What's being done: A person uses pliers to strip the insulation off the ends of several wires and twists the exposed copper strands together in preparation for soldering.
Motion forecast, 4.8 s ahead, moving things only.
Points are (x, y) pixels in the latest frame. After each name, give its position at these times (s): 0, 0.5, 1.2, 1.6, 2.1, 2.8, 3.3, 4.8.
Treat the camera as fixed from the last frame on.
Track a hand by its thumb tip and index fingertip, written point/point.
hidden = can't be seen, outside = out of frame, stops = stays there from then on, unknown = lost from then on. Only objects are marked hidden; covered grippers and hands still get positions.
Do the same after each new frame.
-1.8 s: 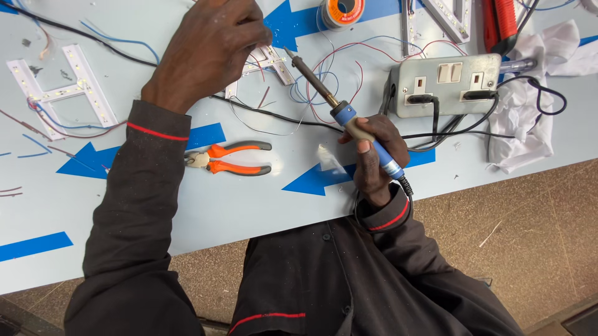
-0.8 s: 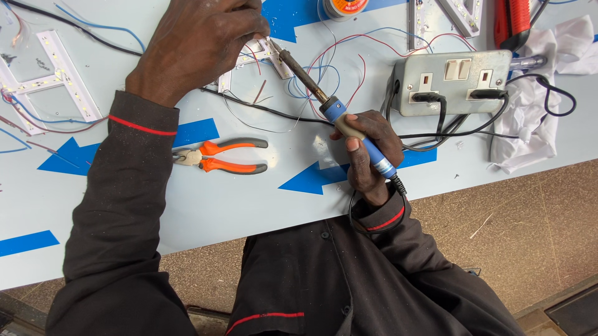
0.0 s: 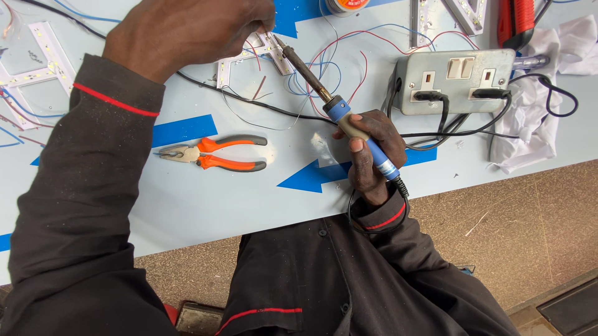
blue soldering iron: (339, 112) (339, 112) (358, 55) (363, 70) (323, 89) (301, 92) (328, 98) (325, 121)
left hand: (243, 29)/(256, 23) (256, 19)/(250, 24) stops
right hand: (357, 140)/(354, 122) (357, 140)/(354, 124) (368, 88)/(366, 69) (370, 114)/(373, 89) (332, 129)/(336, 102) (307, 128)/(314, 103) (334, 134)/(339, 113) (336, 152)/(334, 132)

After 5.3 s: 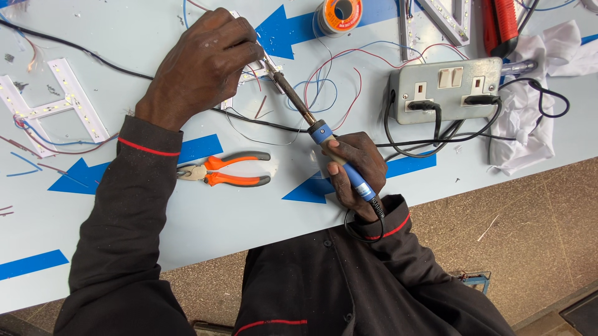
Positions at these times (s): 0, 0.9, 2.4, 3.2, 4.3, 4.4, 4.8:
blue soldering iron: (322, 135) (327, 135) (337, 132) (325, 137) stops
right hand: (335, 164)/(333, 145) (339, 165)/(339, 146) (348, 165)/(346, 143) (338, 165)/(335, 147) stops

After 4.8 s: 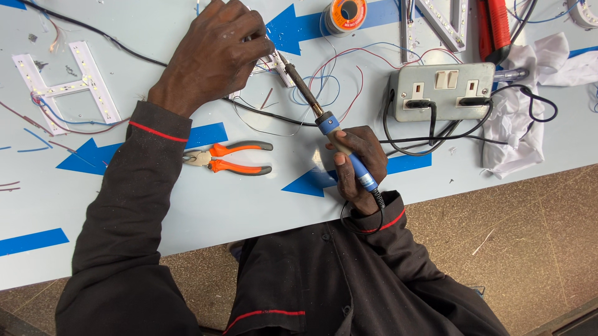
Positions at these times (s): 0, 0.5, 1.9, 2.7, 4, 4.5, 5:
blue soldering iron: (329, 125) (332, 124) (335, 122) (331, 128) (346, 61) stops
left hand: (260, 53)/(267, 45) (260, 54)/(266, 47) (260, 70)/(266, 65) (179, 96)/(188, 79) (239, 82)/(242, 81) (237, 77)/(240, 80) (236, 78)/(240, 79)
right hand: (340, 154)/(339, 136) (343, 154)/(341, 135) (346, 153)/(344, 133) (341, 156)/(339, 134) (390, 36)/(368, 55) (385, 39)/(368, 57) (385, 39)/(367, 57)

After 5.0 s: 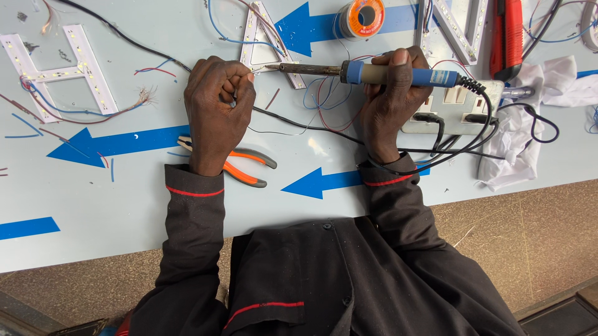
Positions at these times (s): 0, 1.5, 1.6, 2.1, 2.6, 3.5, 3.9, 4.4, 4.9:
blue soldering iron: (356, 73) (355, 76) (355, 76) (353, 77) (350, 87) (352, 94) stops
right hand: (403, 52)/(382, 67) (396, 63)/(378, 70) (396, 62)/(378, 69) (390, 65)/(377, 74) (380, 85)/(378, 86) (381, 98)/(378, 94) stops

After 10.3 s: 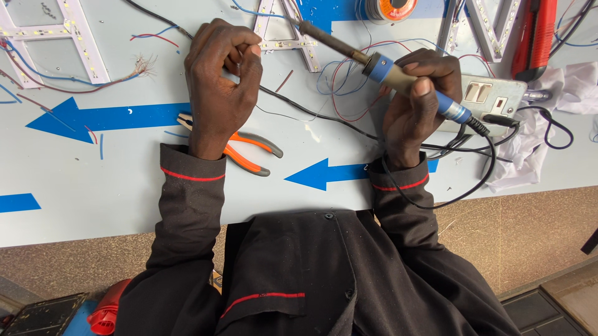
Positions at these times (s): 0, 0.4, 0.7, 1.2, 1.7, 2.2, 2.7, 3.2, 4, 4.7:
blue soldering iron: (381, 69) (394, 30) (378, 37) (356, 63) stops
short white wire piece: (267, 43) (241, 32) (245, 40) (249, 39) (248, 40) (250, 39) (251, 38) stops
left hand: (255, 44)/(257, 48) (229, 38)/(233, 39) (235, 44)/(236, 51) (234, 44)/(237, 51) (234, 46)/(236, 53) (236, 45)/(237, 51) (237, 45)/(239, 53) (239, 45)/(241, 51) stops
right hand: (424, 81)/(413, 74) (432, 77)/(421, 31) (414, 52)/(407, 39) (382, 63)/(376, 61) (381, 65)/(375, 63) (382, 63)/(375, 61) (379, 66)/(373, 64) (384, 65)/(378, 63) stops

